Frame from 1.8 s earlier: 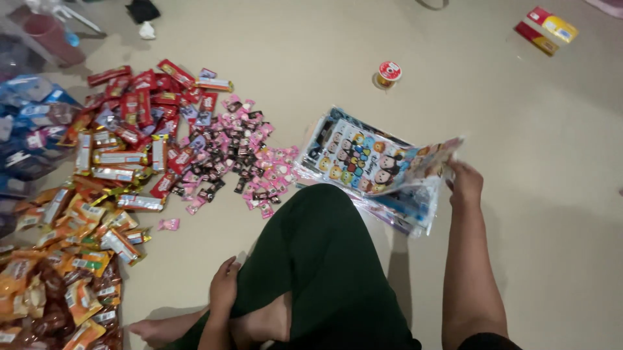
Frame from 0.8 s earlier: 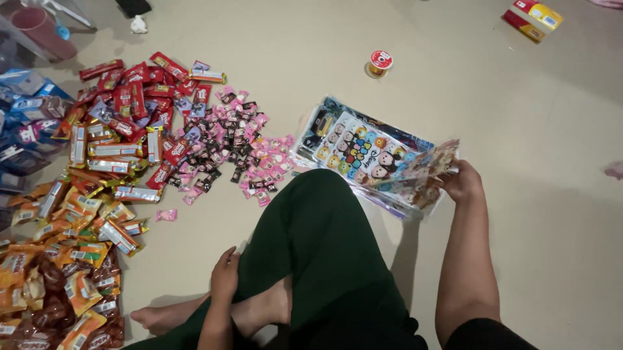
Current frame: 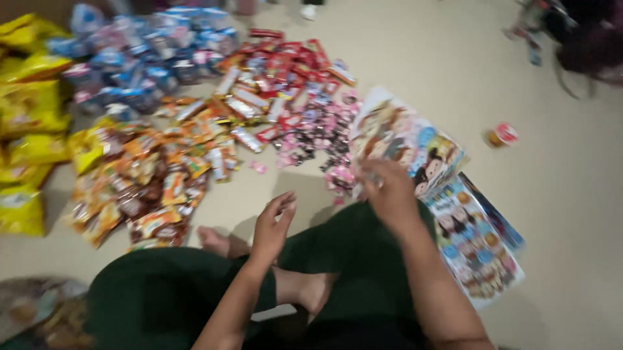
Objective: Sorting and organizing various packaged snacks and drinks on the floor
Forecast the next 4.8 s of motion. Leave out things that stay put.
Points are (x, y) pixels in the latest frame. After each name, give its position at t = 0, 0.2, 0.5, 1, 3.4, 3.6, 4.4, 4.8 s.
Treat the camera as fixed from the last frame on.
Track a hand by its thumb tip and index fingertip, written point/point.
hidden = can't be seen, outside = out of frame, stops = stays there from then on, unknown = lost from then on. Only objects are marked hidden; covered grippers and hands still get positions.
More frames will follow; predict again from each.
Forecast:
cartoon-print plastic goodie bag: (407, 148) (342, 154) (295, 175) (250, 187) hidden (206, 179) (216, 185) (214, 188)
small blue milk carton: hidden hidden hidden hidden (215, 37) (236, 74) (263, 165) (277, 176)
left hand: (291, 206)/(291, 191) (280, 192)/(277, 179) (258, 196)/(261, 186) (251, 228)/(227, 203) unknown
right hand: (360, 178)/(361, 169) (301, 205)/(305, 197) (282, 217)/(296, 209) (285, 217)/(281, 192) (214, 51)/(227, 34) (242, 86)/(244, 62) (270, 161)/(263, 161) (275, 187)/(294, 173)

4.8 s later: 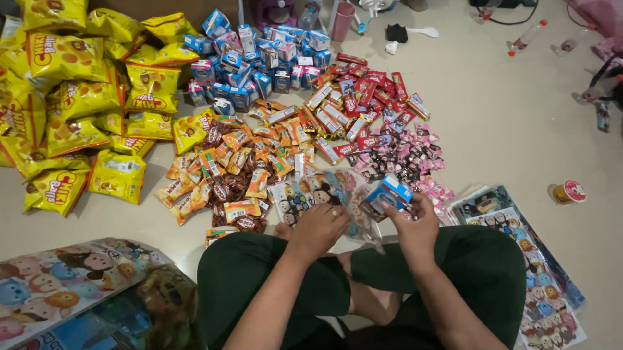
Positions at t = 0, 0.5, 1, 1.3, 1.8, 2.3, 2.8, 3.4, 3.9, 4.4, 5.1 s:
cartoon-print plastic goodie bag: (321, 197) (313, 197) (319, 200) (322, 199) (304, 198) (296, 196) (312, 202) (369, 194) (370, 185) (378, 169) (360, 185)
small blue milk carton: (386, 198) (388, 208) (375, 213) (365, 217) (341, 209) (338, 210) (337, 212) hidden hidden hidden hidden
left hand: (349, 222)/(347, 218) (348, 221)/(345, 219) (343, 224)/(344, 218) (337, 214)/(340, 204) (329, 220)/(333, 198) (330, 224)/(335, 201) (330, 225)/(333, 198) (359, 198)/(363, 160) (358, 199)/(354, 160) (368, 199)/(370, 148) (358, 215)/(351, 168)
right hand: (384, 208)/(403, 198) (394, 208)/(401, 203) (376, 220)/(395, 214) (364, 228)/(384, 216) (341, 220)/(356, 211) (338, 223)/(352, 215) (357, 219)/(353, 203) (412, 171)/(405, 162) (423, 215)/(448, 190) (375, 228)/(399, 211) (371, 228)/(380, 226)

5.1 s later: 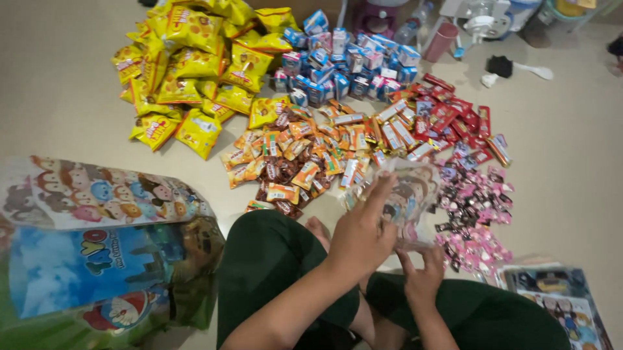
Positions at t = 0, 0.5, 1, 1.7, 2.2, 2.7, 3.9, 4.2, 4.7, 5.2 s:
cartoon-print plastic goodie bag: (404, 204) hidden hidden (391, 231) (400, 257) (406, 249) (406, 249) (406, 249) (404, 274) (322, 251)
yellow Chiki Balls snack bag: (199, 132) (199, 132) (202, 128) (266, 168) (370, 197) (412, 220) (463, 183) (437, 162) (458, 187) (529, 169)
left hand: (387, 225)/(394, 177) (238, 149)/(210, 141) (213, 142)/(204, 124) (234, 175)/(251, 157) (362, 196)/(356, 194) (405, 163)/(411, 174) (407, 209)/(403, 182) (389, 184)/(381, 178) (410, 214)/(403, 194) (326, 305)/(346, 296)

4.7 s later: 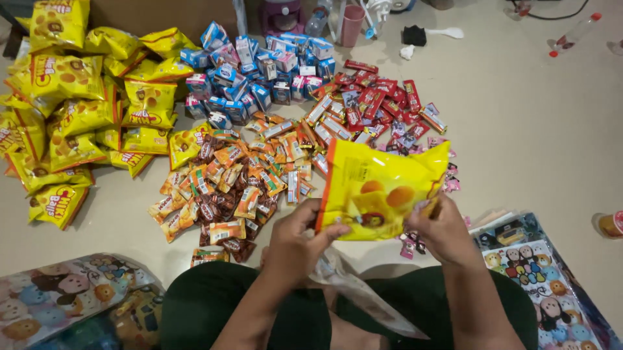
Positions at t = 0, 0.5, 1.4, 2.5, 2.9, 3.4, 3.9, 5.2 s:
cartoon-print plastic goodie bag: (360, 292) (280, 285) (344, 212) (373, 244) (370, 252) (349, 250) (352, 249) (350, 235)
yellow Chiki Balls snack bag: (382, 192) (443, 153) (486, 156) (463, 176) (452, 181) (427, 193) (394, 194) (431, 219)
left hand: (346, 230)/(335, 210) (293, 349)/(311, 331) (347, 174)/(348, 171) (380, 275)/(351, 264) (344, 268)/(331, 268) (319, 262)/(319, 243) (318, 256)/(313, 236) (353, 206)/(353, 193)
right hand: (401, 218)/(401, 187) (457, 187)/(448, 161) (497, 194)/(463, 173) (485, 210)/(464, 186) (472, 219)/(458, 191) (445, 236)/(445, 202) (408, 227)/(413, 202) (435, 256)/(476, 228)

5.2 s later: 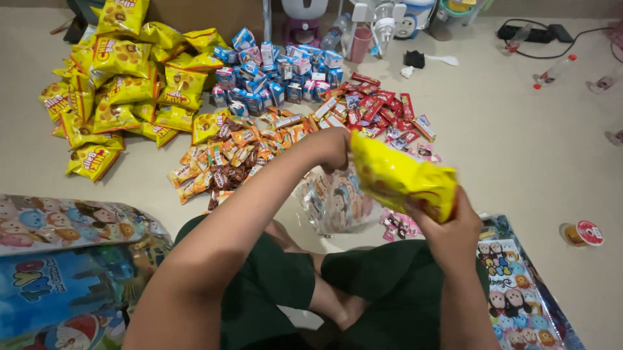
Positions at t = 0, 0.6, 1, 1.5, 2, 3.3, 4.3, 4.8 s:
cartoon-print plastic goodie bag: (339, 201) (331, 204) (335, 199) (348, 185) (337, 176) (348, 184) (352, 184) (349, 176)
yellow Chiki Balls snack bag: (401, 177) (351, 186) (342, 195) hidden hidden (337, 170) stops
small pink wrapped candy: hidden hidden hidden hidden hidden hidden (401, 154) (378, 166)
left hand: (343, 173)/(345, 165) (332, 171)/(343, 157) (323, 171)/(337, 158) (317, 173)/(328, 157) (332, 153)/(321, 133) (308, 182)/(317, 179) (317, 185)/(323, 181) (317, 178)/(321, 173)
right hand: (402, 206)/(434, 186) (361, 211)/(369, 183) (368, 208)/(371, 206) (391, 178)/(383, 168) (383, 161)/(373, 151) (413, 209)/(419, 212) (420, 156)/(421, 166) (377, 168)/(367, 161)

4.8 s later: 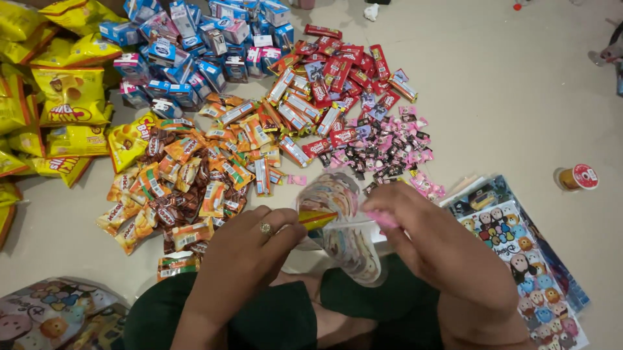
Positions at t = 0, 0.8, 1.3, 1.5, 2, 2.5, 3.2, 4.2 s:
cartoon-print plastic goodie bag: (339, 226) (334, 231) (324, 234) (326, 237) (323, 266) (312, 216) (300, 212) (301, 233)
yellow Chiki Balls snack bag: (316, 219) (314, 223) (310, 221) (311, 222) (311, 223) (295, 204) (285, 206) hidden
red and lilac cookie packet: (350, 135) (350, 135) (350, 135) (350, 135) (350, 135) (350, 135) (356, 107) (289, 207)
left hand: (294, 238)/(298, 232) (288, 242)/(292, 238) (278, 236)/(285, 233) (274, 230)/(285, 229) (278, 261)/(292, 250) (266, 225)/(272, 221) (252, 222)/(261, 216) (270, 225)/(280, 216)
right hand: (381, 224)/(363, 211) (372, 175)/(383, 179) (372, 138)/(378, 150) (389, 133)/(385, 138) (353, 195)/(362, 176) (358, 140)/(352, 132) (349, 120)/(361, 106) (334, 228)/(328, 167)

